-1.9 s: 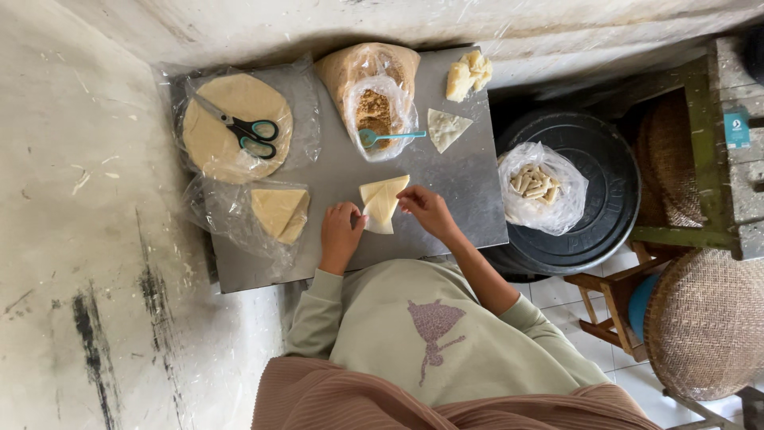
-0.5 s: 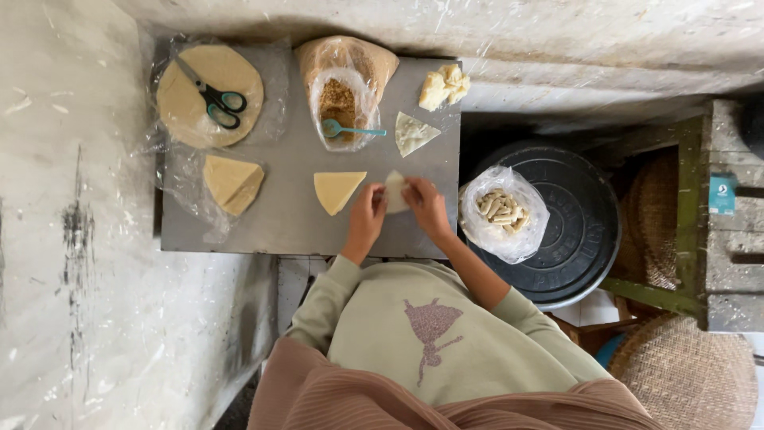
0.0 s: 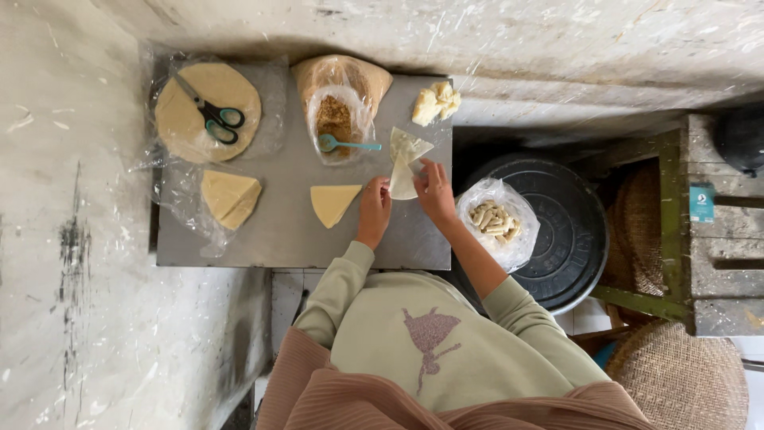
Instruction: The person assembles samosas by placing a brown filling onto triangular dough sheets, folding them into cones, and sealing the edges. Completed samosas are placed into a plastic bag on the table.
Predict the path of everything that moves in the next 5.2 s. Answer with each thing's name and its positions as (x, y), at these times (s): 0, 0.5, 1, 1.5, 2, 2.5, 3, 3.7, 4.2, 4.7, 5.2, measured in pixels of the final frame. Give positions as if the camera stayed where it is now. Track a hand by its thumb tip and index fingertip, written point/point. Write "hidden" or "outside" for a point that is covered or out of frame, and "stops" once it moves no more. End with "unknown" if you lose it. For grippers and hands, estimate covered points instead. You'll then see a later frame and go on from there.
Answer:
triangular dough sheet: (402, 182) (389, 165) stops
right hand: (417, 177)/(422, 157) (451, 144)/(437, 116) (457, 138)/(439, 118) (452, 137)/(435, 120) (447, 151)/(430, 133) (424, 174)/(405, 154) (424, 166)/(401, 150) (431, 166)/(401, 155) (432, 177)/(404, 160) (375, 150)/(381, 137) (353, 142)/(354, 135)

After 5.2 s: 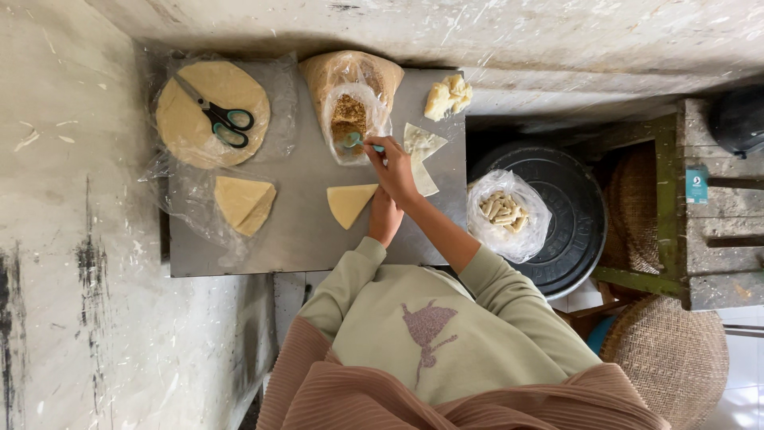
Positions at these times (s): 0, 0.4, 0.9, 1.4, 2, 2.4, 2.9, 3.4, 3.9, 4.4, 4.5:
teal plastic spoon: (366, 145) (360, 143) (365, 141) (435, 171) (441, 186) (441, 186) (450, 184) (366, 131) (365, 138) stops
triangular dough sheet: (425, 180) (425, 180) (425, 180) (425, 180) (435, 172) (434, 170) (432, 173) (430, 181) (435, 165) stops
left hand: (403, 196)/(399, 180) (404, 196)/(401, 183) (405, 193)/(402, 187) (408, 193)/(405, 183) (424, 187)/(407, 172) (425, 182)/(406, 171) (421, 184)/(407, 173) (411, 189)/(408, 175) (417, 194)/(410, 175) (415, 183)/(415, 180) (415, 180)/(413, 177)
right hand: (366, 150)/(366, 142) (365, 146)/(364, 140) (382, 146)/(377, 140) (455, 178)/(450, 173) (451, 188)/(450, 185) (447, 188)/(448, 183) (457, 183)/(457, 180) (387, 144)/(389, 121) (435, 189)/(441, 184) (428, 186)/(427, 179) (426, 181)/(427, 174)

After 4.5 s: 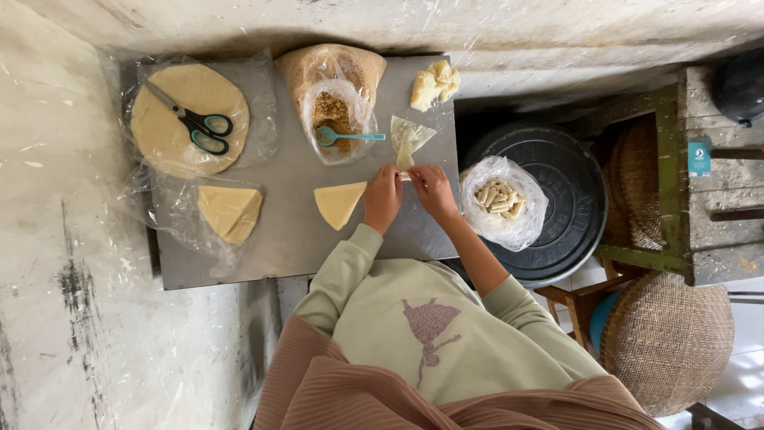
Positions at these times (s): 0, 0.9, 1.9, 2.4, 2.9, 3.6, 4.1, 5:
stack of triangular dough sheets: (338, 203) (338, 203) (338, 203) (338, 203) (338, 203) (335, 206) (359, 202) (366, 212)
triangular dough sheet: (405, 172) (405, 170) (401, 151) (395, 141) (401, 154) (502, 209) hidden hidden
left hand: (400, 176)/(398, 173) (399, 172)/(398, 169) (402, 181)/(397, 159) (403, 180)/(398, 163) (398, 179)/(388, 156) (328, 213)/(300, 196) (356, 207)/(346, 199) (330, 197)/(366, 179)
right hand: (411, 176)/(412, 170) (414, 172)/(408, 167) (424, 169)/(407, 143) (421, 159)/(402, 136) (416, 162)/(408, 144) (497, 217)/(501, 204) (381, 215)/(389, 185) (370, 233)/(368, 201)

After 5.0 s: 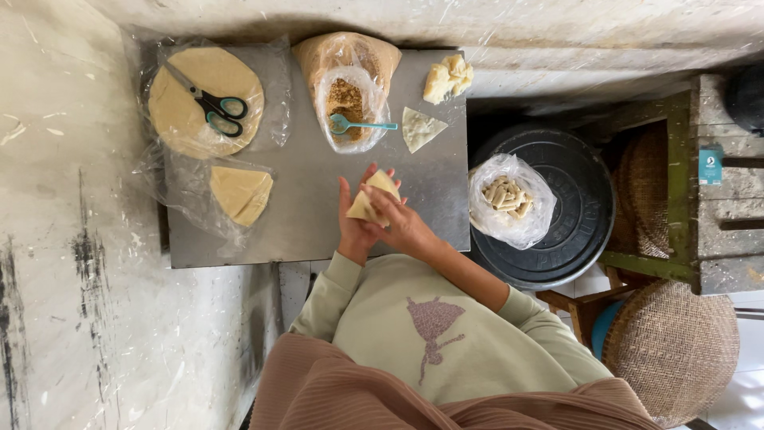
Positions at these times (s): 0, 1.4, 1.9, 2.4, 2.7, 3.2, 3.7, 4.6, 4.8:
stack of triangular dough sheets: (374, 198) (363, 195) (358, 181) stops
triangular dough sheet: hidden hidden hidden (355, 185) (393, 160) (411, 158) stops
left hand: (338, 181)/(374, 165) (363, 204)/(363, 189) (347, 194)/(356, 192) (342, 195)/(347, 195) (344, 196)/(325, 191) (342, 193)/(332, 190) (334, 192)/(328, 192) (356, 189)/(341, 171) (355, 188)/(341, 175)
right hand: (376, 219)/(376, 186) (374, 194)/(385, 142) (379, 175)/(381, 153) (360, 192)/(359, 185) (411, 150)/(405, 154) (424, 178)/(407, 166) (410, 186)/(402, 171) (366, 178)/(376, 155) (361, 175)/(368, 158)

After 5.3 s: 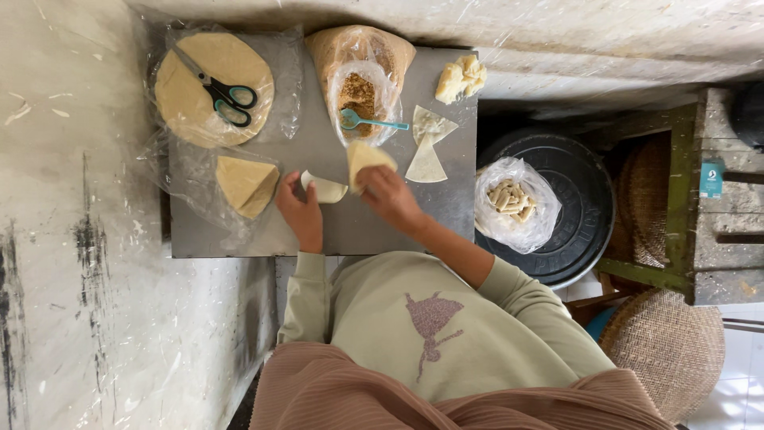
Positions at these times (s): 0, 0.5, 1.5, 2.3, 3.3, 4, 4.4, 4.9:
stack of triangular dough sheets: (368, 162) (352, 196) (344, 202) stops
triangular dough sheet: hidden (368, 169) (435, 178) stops
left hand: (313, 184)/(299, 178) (334, 188)/(330, 180) (415, 177)/(410, 170) (419, 176)/(402, 162) (418, 179)/(403, 161) (418, 181)/(415, 163) stops
right hand: (363, 195)/(359, 182) (383, 174)/(381, 168) (440, 172)/(443, 169) (476, 129)/(473, 106) (486, 129)/(475, 101) (456, 168)/(430, 148) stops

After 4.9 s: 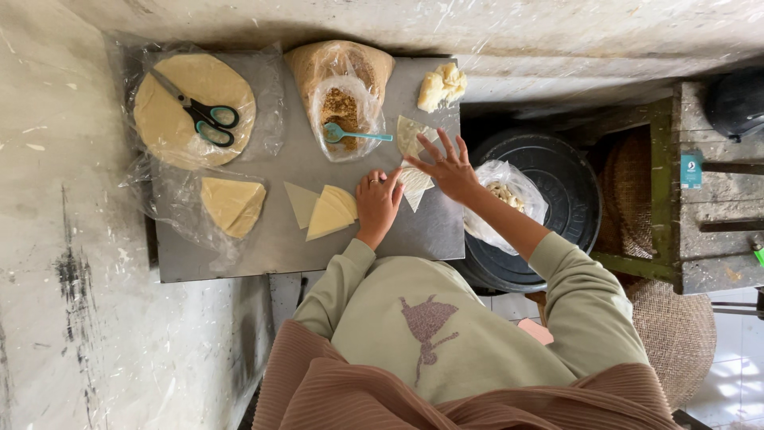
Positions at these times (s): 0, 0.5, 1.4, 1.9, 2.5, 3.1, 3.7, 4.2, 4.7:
teal plastic spoon: (353, 135) (353, 135) (353, 135) (349, 142) (346, 137) (368, 141) (432, 183) (423, 186) (416, 189)
left hand: (402, 185)/(399, 168) (401, 186)/(393, 167) (398, 185)/(388, 181) (399, 191)/(392, 180) (401, 186)/(391, 179) (398, 188)/(392, 172) stops
right hand: (440, 166)/(409, 155) (444, 158)/(419, 146) (396, 149)/(400, 136) (354, 151)/(354, 140) (355, 138)/(352, 133) (391, 145)/(384, 141) (446, 188)/(444, 185) (431, 204)/(426, 197) (442, 216)/(422, 205)

